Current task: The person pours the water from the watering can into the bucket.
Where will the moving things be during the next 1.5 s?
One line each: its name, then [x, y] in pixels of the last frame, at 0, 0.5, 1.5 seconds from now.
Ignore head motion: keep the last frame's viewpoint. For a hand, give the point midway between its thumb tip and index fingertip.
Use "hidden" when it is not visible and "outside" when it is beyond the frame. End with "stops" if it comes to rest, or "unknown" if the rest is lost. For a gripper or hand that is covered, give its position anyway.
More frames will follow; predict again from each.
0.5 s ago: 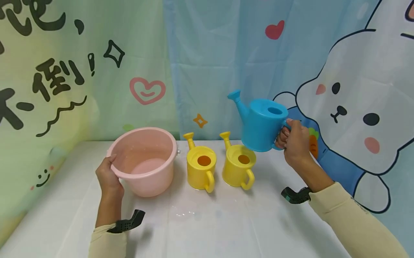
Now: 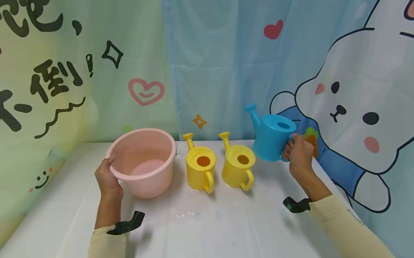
blue watering can: [272, 138] [273, 151] [270, 160]
right hand: [295, 140] [291, 154] [287, 163]

